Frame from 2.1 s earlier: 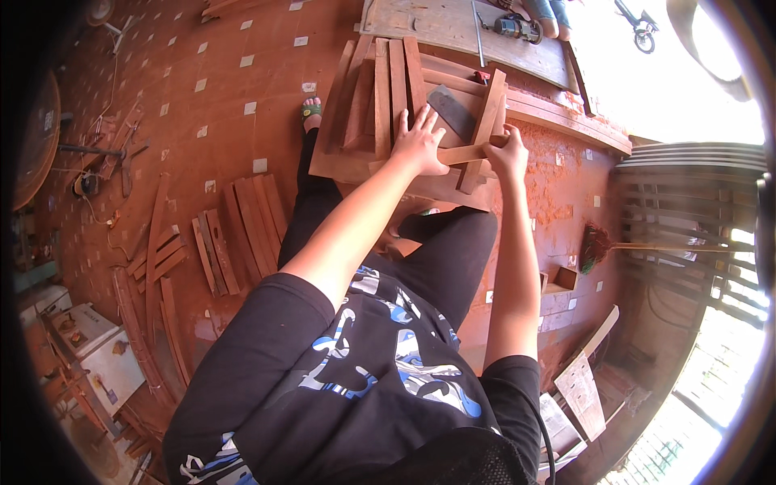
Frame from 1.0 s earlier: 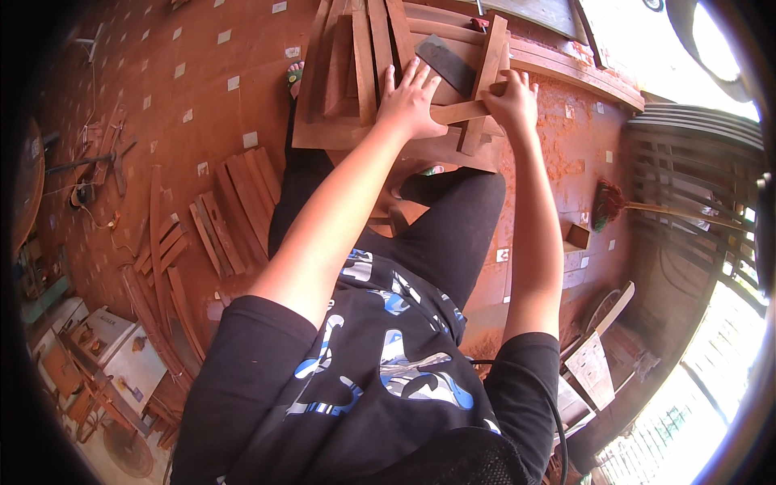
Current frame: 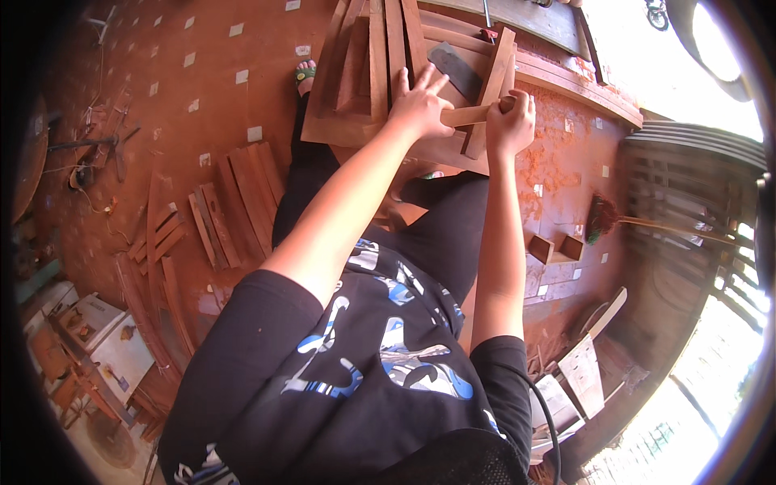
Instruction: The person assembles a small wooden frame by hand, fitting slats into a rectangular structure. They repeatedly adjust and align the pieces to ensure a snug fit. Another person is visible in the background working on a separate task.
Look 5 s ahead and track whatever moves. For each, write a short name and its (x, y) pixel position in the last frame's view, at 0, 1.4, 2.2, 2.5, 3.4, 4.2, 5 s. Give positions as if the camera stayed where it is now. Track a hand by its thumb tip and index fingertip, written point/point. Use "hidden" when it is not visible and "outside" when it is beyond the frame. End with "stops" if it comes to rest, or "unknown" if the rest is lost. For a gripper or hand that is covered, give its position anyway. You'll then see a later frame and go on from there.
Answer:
reddish wooden slat: (445, 118) (425, 96) (425, 95) (424, 97) (427, 97) (413, 102) (415, 98)
cylindrical sandpaper roll: (507, 104) (519, 124) (505, 104) (456, 107) (486, 95) (422, 115) (373, 123)
left hand: (446, 130)/(451, 101) (429, 103)/(429, 84) (425, 100)/(424, 84) (424, 101)/(426, 83) (427, 104)/(429, 83) (412, 77)/(418, 54) (342, 101)/(347, 99)
right hand: (502, 104)/(513, 94) (522, 121)/(537, 120) (487, 99)/(514, 102) (443, 109)/(471, 99) (467, 96)/(497, 98) (408, 116)/(441, 108) (365, 133)/(393, 113)

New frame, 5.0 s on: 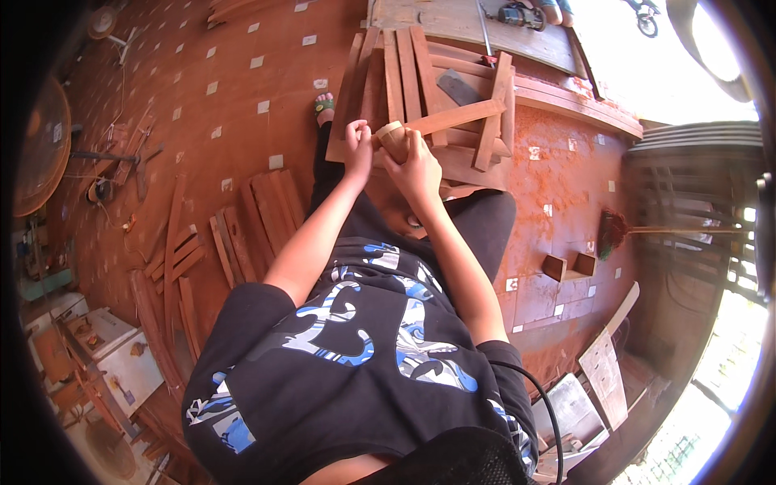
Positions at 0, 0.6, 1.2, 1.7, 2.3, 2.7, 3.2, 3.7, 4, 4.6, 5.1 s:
reddish wooden slat: (429, 122) (441, 122) (435, 137) (439, 139) (446, 138) (445, 139) (447, 140) (449, 139) (451, 139) (446, 139) (455, 139)
cylindrical sandpaper roll: (394, 142) (428, 146) (502, 171) (470, 162) (462, 173) (460, 172) (481, 164) (430, 147) (515, 147) (480, 140) (423, 137)
left hand: (364, 125)/(369, 124) (371, 124)/(375, 128) (370, 135)/(373, 136) (375, 139)/(379, 141) (379, 133)/(381, 140) (381, 132)/(381, 148) (382, 131)/(379, 148) (381, 130)/(384, 145) stops
right hand: (387, 150)/(411, 132) (416, 154)/(442, 140) (485, 175)/(512, 166) (456, 167)/(482, 158) (457, 172)/(472, 176) (458, 169)/(469, 172) (472, 169)/(495, 162) (424, 160)/(448, 144) (497, 149)/(522, 152) (467, 149)/(493, 147) (413, 151)/(435, 138)

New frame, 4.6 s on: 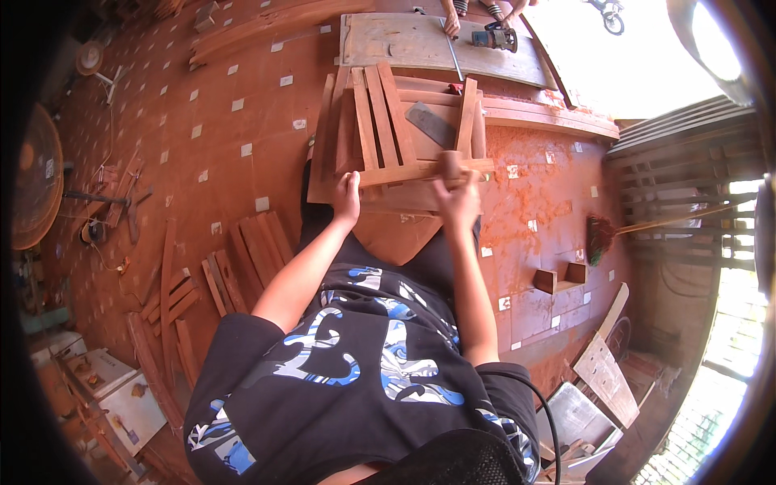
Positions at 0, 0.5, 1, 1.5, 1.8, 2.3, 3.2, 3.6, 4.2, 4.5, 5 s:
cylindrical sandpaper roll: (451, 169) (396, 173) (484, 169) (390, 173) (452, 165) (420, 169) (380, 173) (462, 163) (522, 198) (477, 174) (418, 181)
right hand: (439, 179)/(465, 174) (387, 187)/(407, 172) (469, 172)/(493, 176) (382, 187)/(404, 171) (439, 174)/(463, 169) (408, 182)/(429, 171) (377, 190)/(398, 172) (448, 176)/(475, 171) (512, 193)/(528, 202) (465, 182)/(489, 179) (410, 197)/(431, 183)

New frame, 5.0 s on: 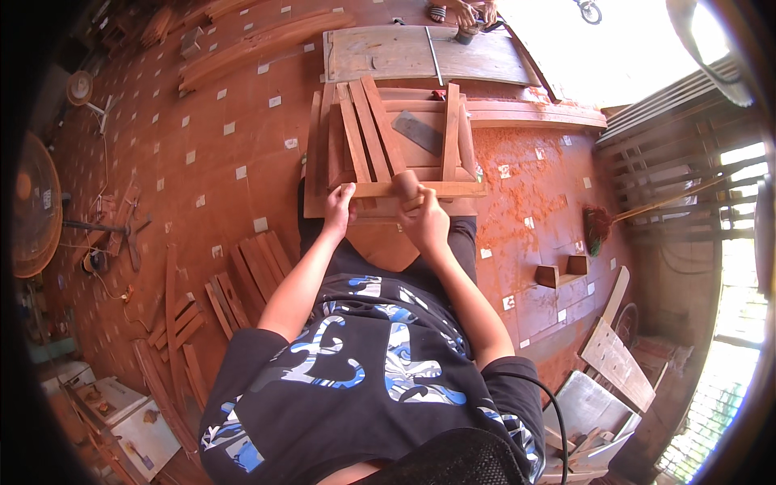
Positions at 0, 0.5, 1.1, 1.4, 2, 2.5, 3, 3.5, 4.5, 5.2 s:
reddish wooden slat: (416, 189) (400, 174) (400, 175) (399, 176) (400, 174) (400, 175) (398, 176) (397, 176) (395, 181) (399, 174)
cylindrical sandpaper roll: (407, 188) (466, 182) (362, 184) (433, 167) (373, 184) (490, 197) (460, 202) (465, 205) (409, 166) (346, 185)
left hand: (351, 183)/(352, 194) (332, 179)/(337, 186) (332, 181)/(341, 189) (333, 181)/(341, 192) (331, 181)/(342, 192) (330, 179)/(340, 190) (327, 182)/(338, 194) (327, 182)/(338, 193) (331, 186)/(343, 190) (328, 183)/(343, 187)
right hand: (401, 204)/(421, 188) (453, 192)/(477, 185) (369, 199)/(384, 177) (426, 182)/(447, 172) (374, 198)/(392, 182) (473, 196)/(493, 206) (451, 213)/(474, 210) (459, 215)/(481, 213) (401, 182)/(418, 153) (343, 203)/(363, 174)

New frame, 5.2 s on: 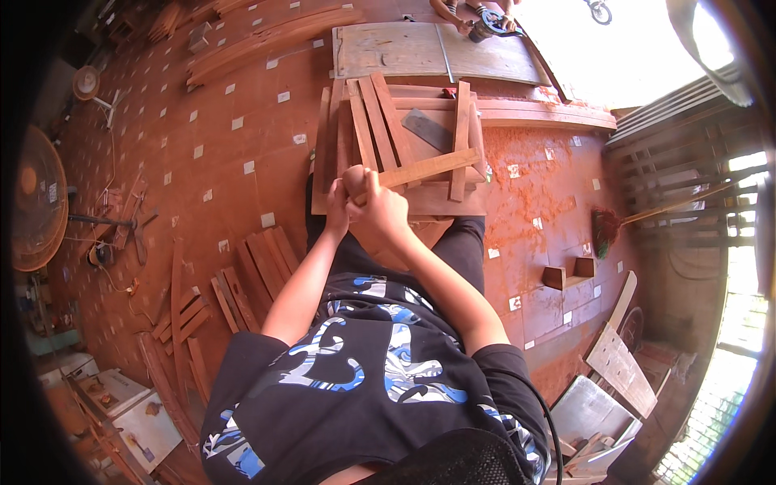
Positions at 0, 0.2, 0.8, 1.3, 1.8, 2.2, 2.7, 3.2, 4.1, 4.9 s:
cylindrical sandpaper roll: (356, 182) (437, 156) (364, 181) (397, 167) (473, 156) (348, 186) (473, 149) (438, 161) (479, 153) (507, 178)
left hand: (338, 179)/(353, 183) (346, 179)/(354, 186) (338, 176)/(353, 182) (336, 176)/(355, 182) (338, 175)/(355, 183) (338, 179)/(353, 179) (334, 175)/(352, 183) (332, 174)/(350, 182) (342, 175)/(350, 186) (451, 207)/(446, 166)
right hand: (353, 200)/(374, 172) (417, 172)/(446, 156) (362, 199)/(383, 170) (386, 185)/(413, 160) (455, 162)/(485, 156) (344, 206)/(363, 172) (453, 159)/(483, 149) (419, 177)/(446, 161) (462, 162)/(488, 153) (513, 181)/(506, 169)

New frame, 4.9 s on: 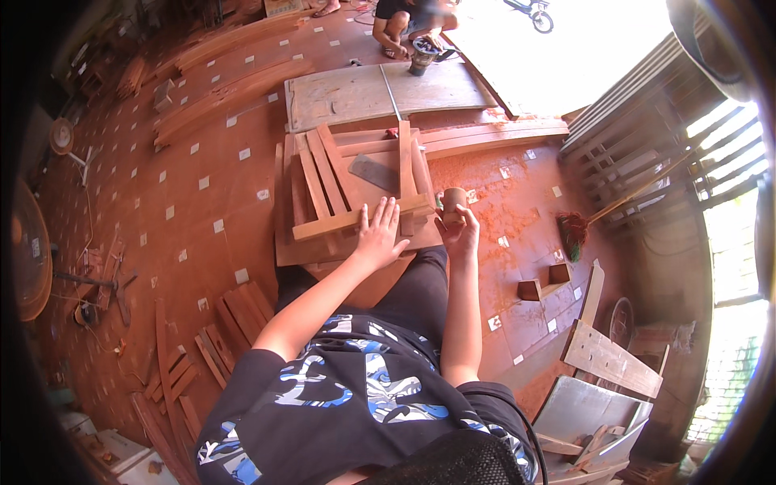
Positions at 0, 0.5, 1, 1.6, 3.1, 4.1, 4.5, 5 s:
cylindrical sandpaper roll: (453, 205) (456, 206) (457, 207) (437, 209) (369, 207) (367, 202) (375, 192) (398, 179)
left hand: (405, 242)/(394, 204) (336, 237)/(322, 214) (335, 238)/(325, 225) (336, 242)/(325, 227) (337, 242)/(328, 226) (344, 222)/(321, 237) (345, 221)/(321, 239) (344, 227)/(326, 247)
right hand: (459, 207)/(452, 197) (460, 209)/(454, 198) (460, 209)/(455, 200) (435, 214)/(439, 198) (366, 216)/(367, 193) (364, 198)/(373, 186) (371, 186)/(381, 178) (392, 174)/(404, 164)

